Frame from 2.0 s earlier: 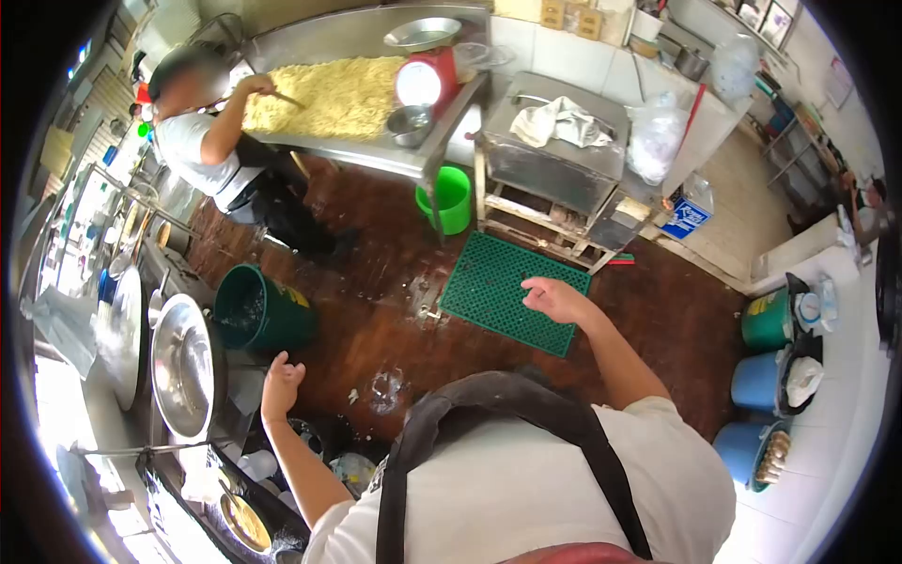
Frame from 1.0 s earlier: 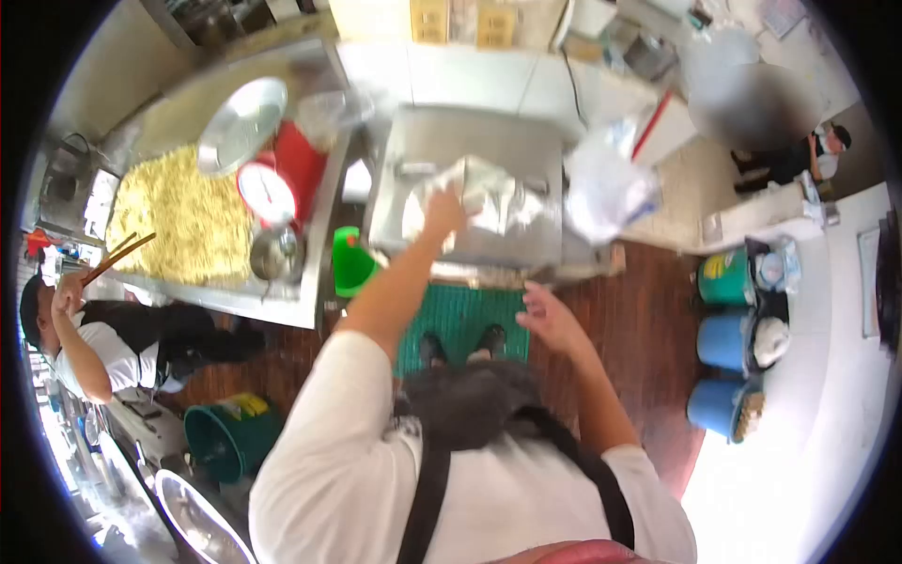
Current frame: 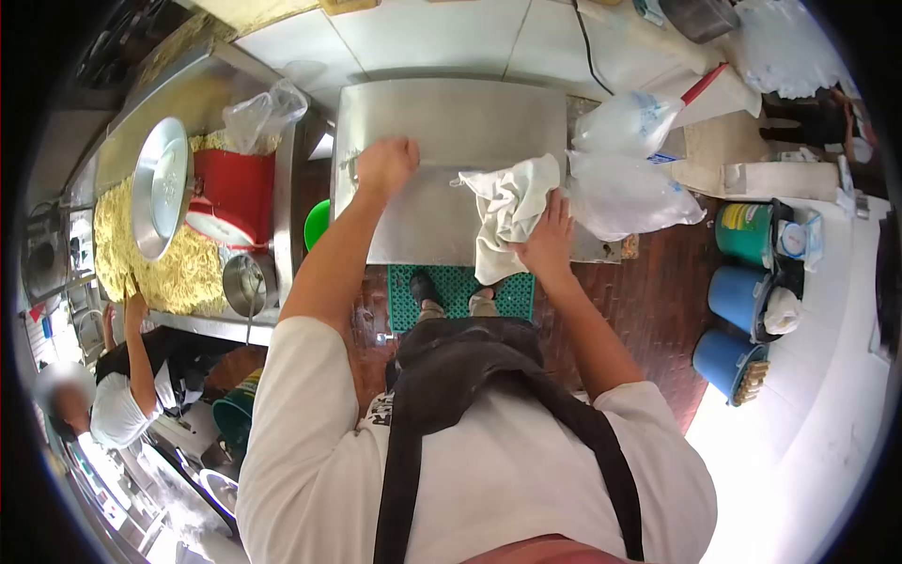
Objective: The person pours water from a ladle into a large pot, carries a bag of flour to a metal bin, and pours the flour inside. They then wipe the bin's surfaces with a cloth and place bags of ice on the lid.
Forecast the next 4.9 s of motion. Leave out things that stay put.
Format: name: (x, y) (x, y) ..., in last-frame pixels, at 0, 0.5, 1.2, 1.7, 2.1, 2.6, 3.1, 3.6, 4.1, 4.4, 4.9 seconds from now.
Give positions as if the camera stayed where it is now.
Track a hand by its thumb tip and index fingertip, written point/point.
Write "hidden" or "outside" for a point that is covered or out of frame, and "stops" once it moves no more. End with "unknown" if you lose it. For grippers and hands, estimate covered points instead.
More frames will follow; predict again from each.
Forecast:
white cloth: (510, 211) (506, 196) (502, 206) (381, 212) (509, 208) (369, 225) (522, 119) (335, 98) (527, 91) (358, 105) (394, 202)
left hand: (410, 142)/(403, 154) (413, 133)/(402, 146) (420, 138)/(409, 150) (422, 135)/(409, 146) (421, 135)/(407, 144) (411, 134)/(406, 139) (407, 136)/(402, 138) (414, 128)/(407, 129) (407, 133)/(400, 140) (332, 157)/(320, 144) (349, 307)/(340, 290)
right hand: (516, 239)/(545, 196) (502, 215)/(535, 177) (518, 232)/(531, 193) (364, 223)/(365, 189) (516, 228)/(536, 195) (359, 250)/(353, 214) (526, 149)/(552, 110) (355, 125)/(343, 100) (507, 115)/(514, 94) (375, 118)/(380, 81) (390, 230)/(394, 198)

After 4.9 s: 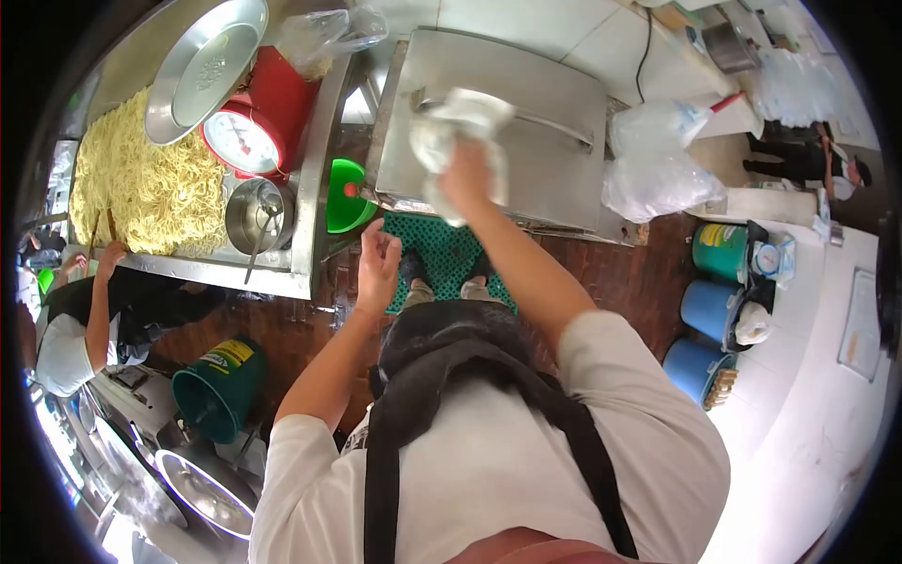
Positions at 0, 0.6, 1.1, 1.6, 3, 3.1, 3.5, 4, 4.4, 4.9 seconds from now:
white cloth: (457, 145) (382, 322) (358, 428) outside hidden hidden hidden hidden hidden hidden
left hand: (396, 243)/(385, 224) (382, 331)/(358, 312) (348, 444)/(326, 437) outside unknown
right hand: (444, 173)/(457, 141) (422, 349)/(400, 290) (373, 432)/(342, 404) outside/(350, 555) outside outside outside/(327, 557) (402, 529)/(392, 517) (512, 478)/(504, 464) (498, 497)/(487, 484)

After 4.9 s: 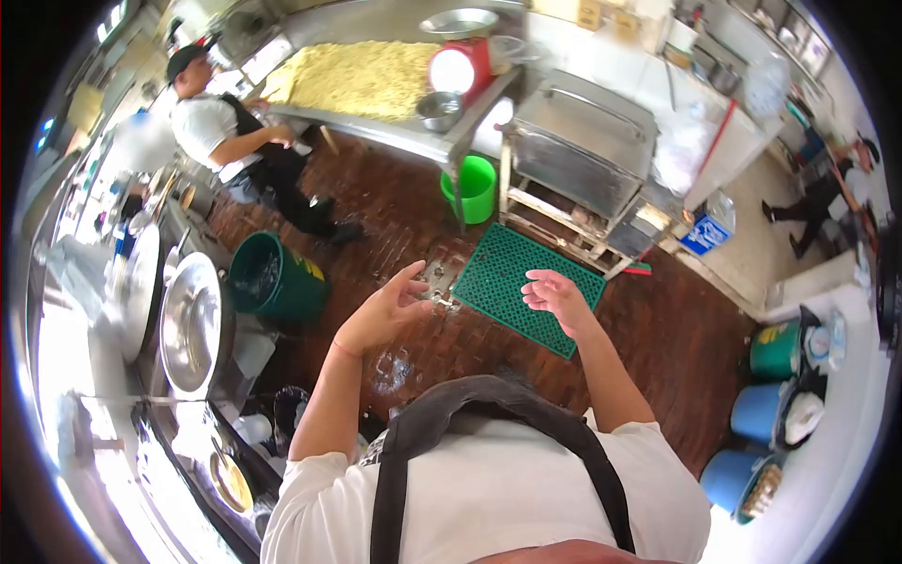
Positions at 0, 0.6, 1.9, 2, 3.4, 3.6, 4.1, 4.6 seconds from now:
left hand: (428, 308)/(420, 263) (294, 395)/(282, 367) (332, 462)/(329, 454) (327, 460)/(324, 454) (431, 258)/(435, 263) (491, 179)/(496, 183) (611, 131)/(612, 137) (708, 134)/(707, 120)
right hand: (536, 285)/(528, 277) (373, 344)/(372, 333) (293, 404)/(293, 393) (295, 399)/(296, 387) (574, 268)/(572, 260) (609, 232)/(609, 229) (685, 151)/(686, 152) (696, 102)/(699, 92)

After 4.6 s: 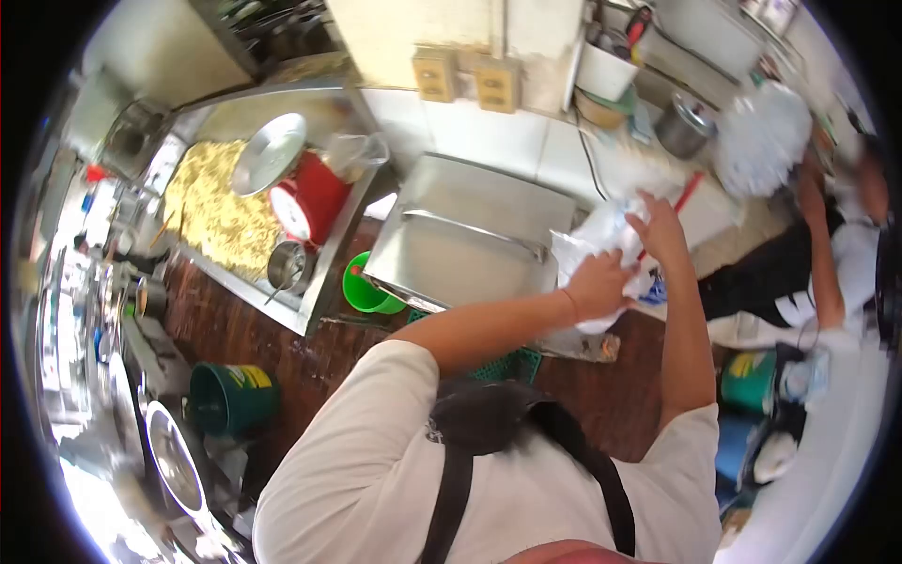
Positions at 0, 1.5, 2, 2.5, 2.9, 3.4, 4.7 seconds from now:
white plastic bag: (592, 279) (266, 50) (289, 55) (294, 50) (289, 47) (270, 57) (270, 57)
white plastic bag with blue print: (617, 228) (328, 58) (273, 39) (318, 39) stops
steel lid with handle: (472, 235) (472, 235) (472, 235) (472, 235) (472, 235) (472, 235) (487, 165)
left hand: (630, 304)/(635, 270) (238, 15)/(230, 11) (275, 16)/(272, 12) (282, 13)/(274, 6) (271, 6)/(255, 1) (344, 230)/(344, 241) (440, 139)/(445, 145)
right hand: (625, 217)/(635, 191) (295, 11)/outside (255, 11)/outside (301, 9)/outside (268, 69)/(270, 45) (554, 339)/(564, 327) (592, 349)/(609, 339)

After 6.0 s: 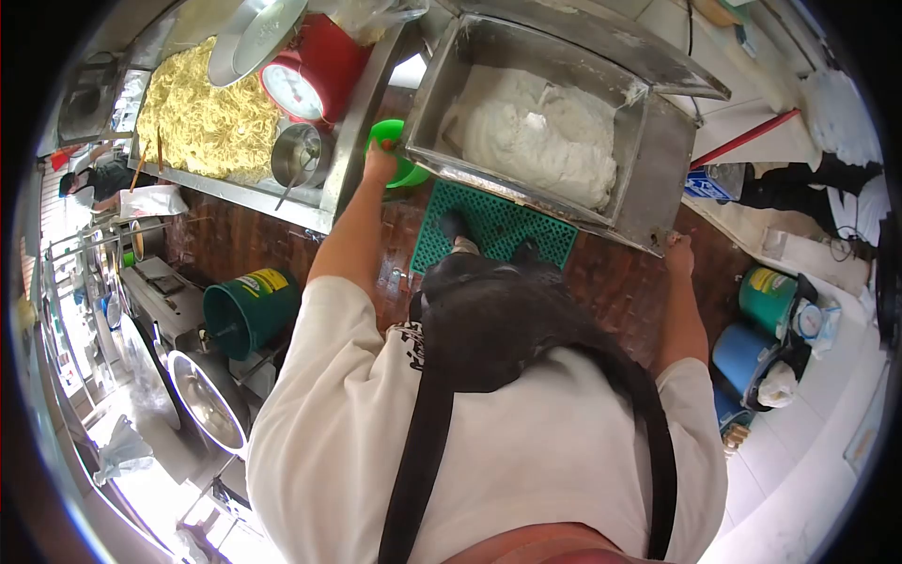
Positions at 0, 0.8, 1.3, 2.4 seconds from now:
left hand: (388, 152)/(384, 140) (415, 158)/(406, 160) (405, 165)/(403, 166) (503, 195)/(499, 183)
right hand: (670, 237)/(682, 239) (671, 237)/(680, 239) (670, 237)/(680, 238) (662, 239)/(661, 243)

